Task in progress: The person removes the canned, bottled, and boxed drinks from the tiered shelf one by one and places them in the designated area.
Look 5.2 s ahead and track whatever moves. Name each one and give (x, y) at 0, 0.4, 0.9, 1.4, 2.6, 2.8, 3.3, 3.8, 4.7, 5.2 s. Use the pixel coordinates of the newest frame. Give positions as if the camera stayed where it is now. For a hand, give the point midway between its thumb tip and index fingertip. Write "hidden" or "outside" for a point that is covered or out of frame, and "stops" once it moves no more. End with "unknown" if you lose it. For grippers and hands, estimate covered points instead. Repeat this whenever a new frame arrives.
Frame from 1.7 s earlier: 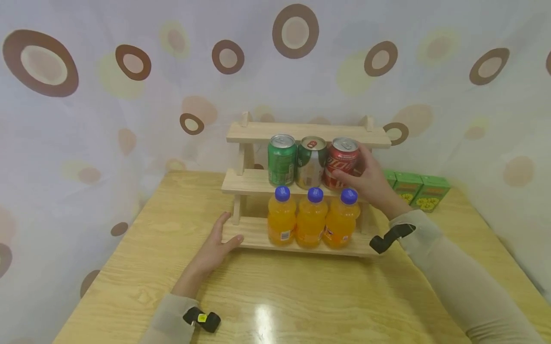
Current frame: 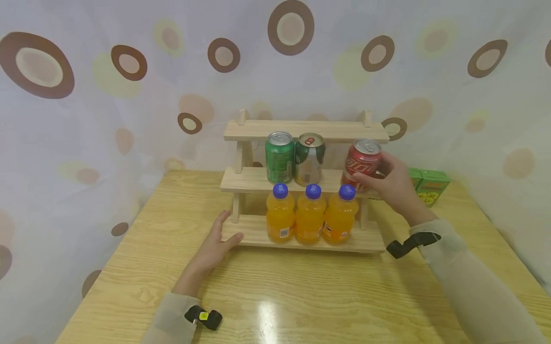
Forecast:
red Coca-Cola can: (362, 165) (372, 168) (389, 169) (410, 173) (390, 195) (387, 196) (382, 194) (382, 193) (374, 204) (374, 204)
right hand: (360, 164) (371, 167) (386, 167) (406, 172) (390, 191) (387, 192) (382, 193) (384, 192) (411, 188) (403, 183)

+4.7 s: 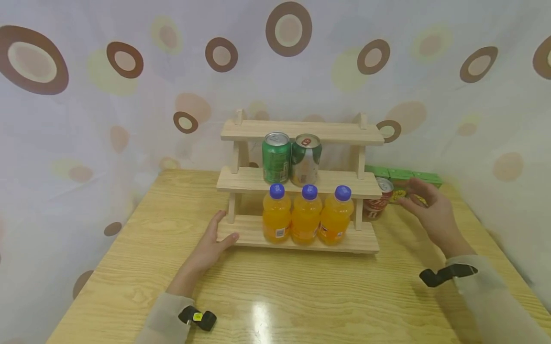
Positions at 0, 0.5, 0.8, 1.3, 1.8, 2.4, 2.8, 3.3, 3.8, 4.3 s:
right hand: (405, 189) (397, 184) (388, 181) (372, 176) (356, 169) (339, 159) (331, 155) (321, 149) (308, 150) (311, 151)

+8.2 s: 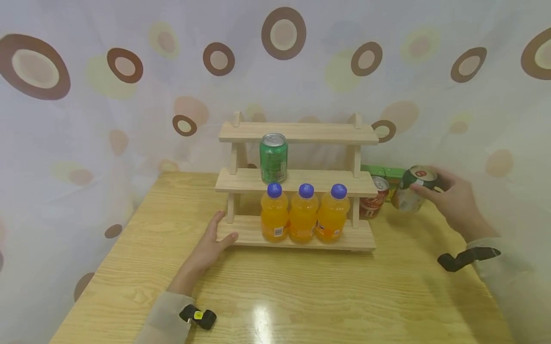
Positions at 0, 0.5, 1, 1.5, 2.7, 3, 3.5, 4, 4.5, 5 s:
dark green and white can: (414, 188) (405, 194) (400, 197) (398, 199) (390, 205) stops
right hand: (416, 177) (408, 183) (404, 185) (401, 189) (419, 188) (419, 184) (405, 179) (383, 173) (360, 162) (330, 153)

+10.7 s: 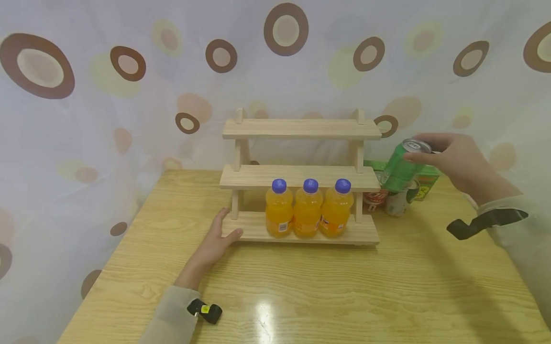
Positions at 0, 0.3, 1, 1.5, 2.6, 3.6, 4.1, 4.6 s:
green Sprite can: (404, 165) (424, 170) (446, 180) (441, 188) (428, 195) stops
right hand: (408, 150) (428, 151) (448, 162) (442, 173) (428, 180) (440, 182) (428, 190) (408, 196)

